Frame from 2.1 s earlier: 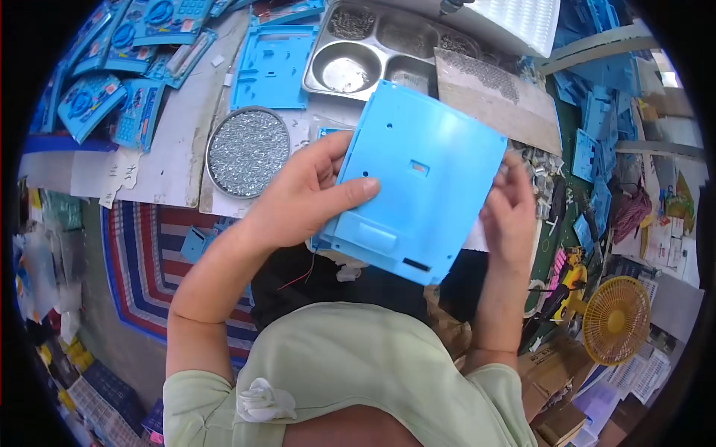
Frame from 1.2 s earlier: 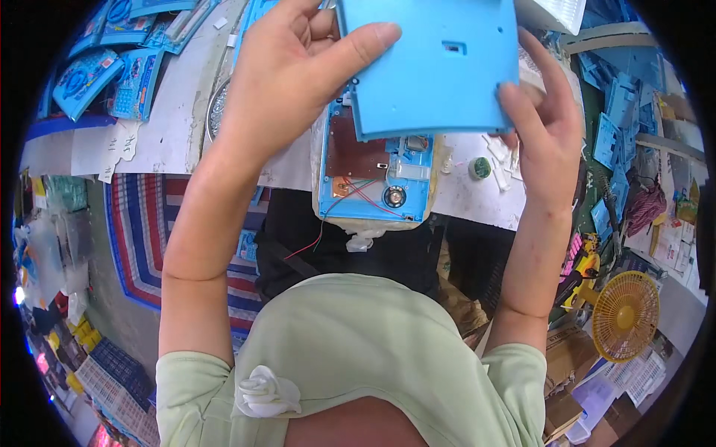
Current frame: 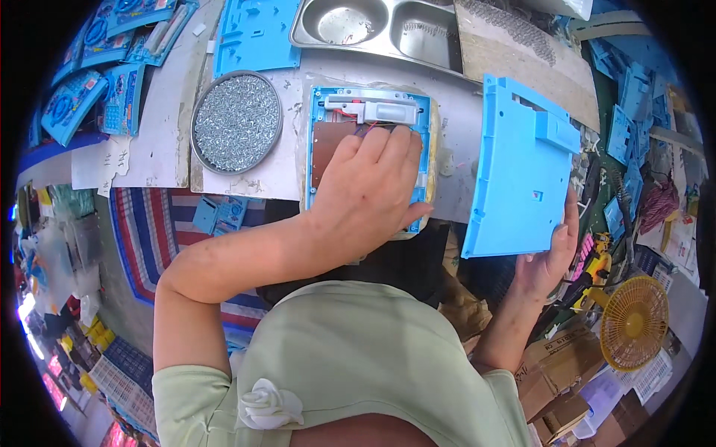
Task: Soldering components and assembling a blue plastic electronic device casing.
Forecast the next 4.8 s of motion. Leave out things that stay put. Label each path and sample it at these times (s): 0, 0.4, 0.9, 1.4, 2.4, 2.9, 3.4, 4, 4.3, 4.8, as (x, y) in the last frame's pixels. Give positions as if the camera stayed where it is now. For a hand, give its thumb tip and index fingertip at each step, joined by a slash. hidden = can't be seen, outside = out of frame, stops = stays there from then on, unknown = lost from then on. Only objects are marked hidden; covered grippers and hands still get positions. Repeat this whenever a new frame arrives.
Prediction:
blue plastic back cover: (521, 170) (443, 157) (373, 155) (368, 157) (380, 109) (373, 155) stops
left hand: (417, 208)/(415, 146) (373, 200)/(375, 123) (335, 177)/(322, 115) (328, 174)/(307, 124) (322, 148)/(299, 77) (325, 189)/(315, 128) (318, 193)/(310, 146) (353, 217)/(363, 177) (356, 217)/(369, 177) (265, 142)/(258, 118)
right hand: (565, 224)/(564, 183) (499, 213)/(510, 170) (417, 197)/(436, 149) (407, 215)/(413, 169) (433, 182)/(456, 128) (411, 214)/(421, 168) (412, 204)/(400, 164) (433, 175)/(427, 154) (430, 139)/(447, 137) (332, 85)/(326, 71)

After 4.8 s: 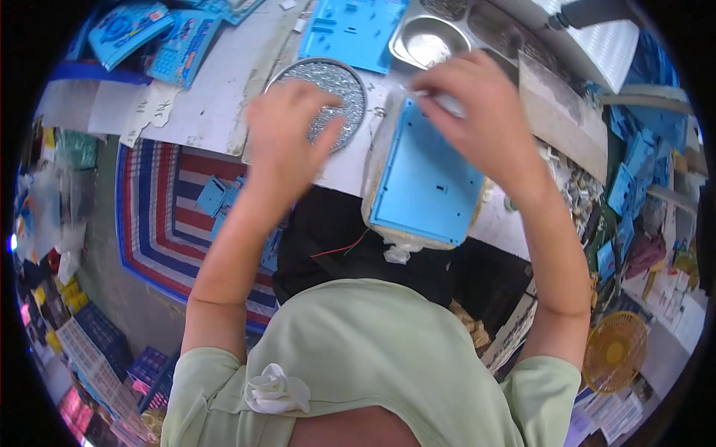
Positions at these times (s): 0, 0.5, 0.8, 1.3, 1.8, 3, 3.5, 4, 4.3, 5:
left hand: (340, 134)/(340, 110) (309, 99)/(294, 102) (310, 96)/(302, 94) (389, 171)/(387, 170) (417, 218)/(404, 217) (314, 106)/(314, 98) (438, 218)/(446, 211) (422, 209)/(443, 194) (317, 111)/(312, 104) (331, 91)/(321, 86)
right hand: (426, 103)/(424, 91) (352, 70)/(352, 64) (489, 127)/(490, 127) (444, 160)/(443, 135) (427, 213)/(433, 206) (460, 188)/(466, 179) stops

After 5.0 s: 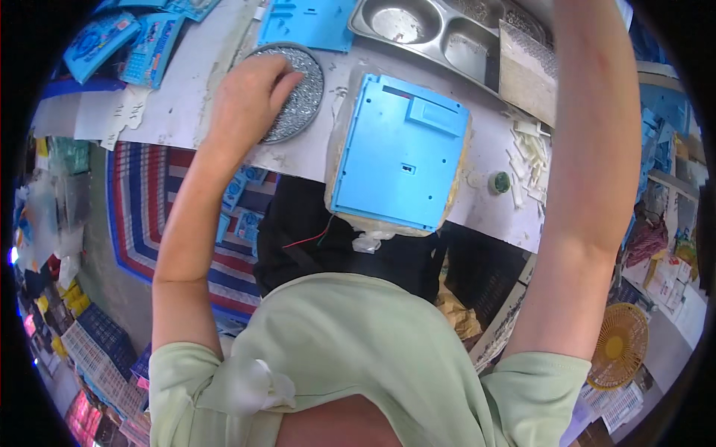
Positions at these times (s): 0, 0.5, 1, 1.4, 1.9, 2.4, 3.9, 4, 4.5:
gray electric screwdriver: hidden (603, 212) (601, 250) (596, 282) (543, 320) (553, 284) (578, 169) (573, 154) (529, 54)
left hand: (294, 76)/(285, 72) (389, 189)/(387, 175) (404, 203)/(403, 191) (419, 207)/(409, 196) (395, 186)/(383, 175) (398, 190)/(391, 178) (382, 172)/(379, 158) (367, 158)/(362, 139) (287, 92)/(281, 89)

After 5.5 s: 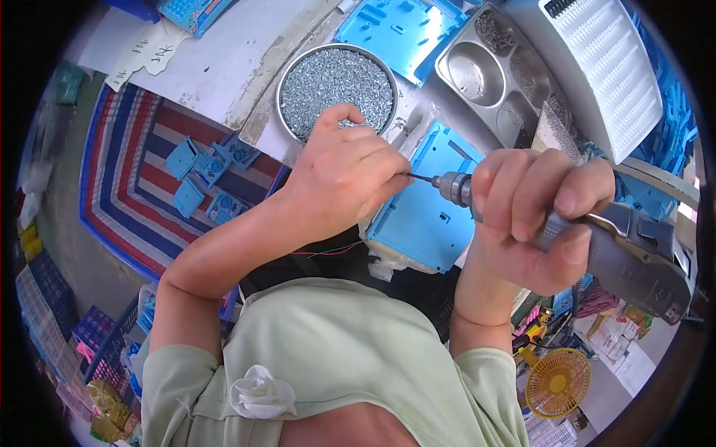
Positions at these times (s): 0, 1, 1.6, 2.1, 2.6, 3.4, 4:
gray electric screwdriver: (576, 237) (554, 293) (529, 280) (532, 307) (485, 343) (588, 296) (583, 330)
left hand: (401, 180)/(398, 172) (389, 218)/(383, 208) (354, 182)/(338, 177) (381, 215)/(382, 211) (318, 177)/(347, 155) (425, 223)/(453, 208) (464, 166)/(489, 145)
right hand: (587, 248)/(564, 199) (575, 311)/(557, 265) (439, 236)/(460, 218) (516, 331)/(515, 256) (410, 312)/(435, 278) (570, 253)/(574, 241) (576, 318)/(576, 292)

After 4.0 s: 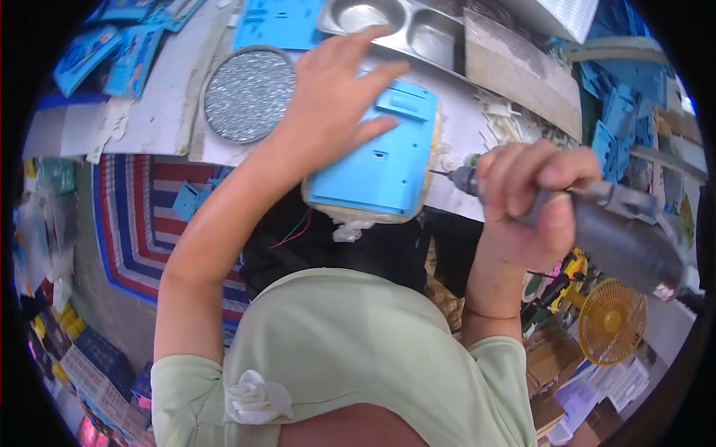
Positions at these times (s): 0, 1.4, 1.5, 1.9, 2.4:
gray electric screwdriver: (582, 221) (619, 96) (628, 53) stops
blue toy phone body with black mechanism: hidden hidden hidden (344, 97) (376, 142)
right hand: (563, 206)/(551, 170) (585, 106)/(603, 66) (582, 126)/(665, 146) (423, 113)/(375, 90) (410, 119)/(433, 138)

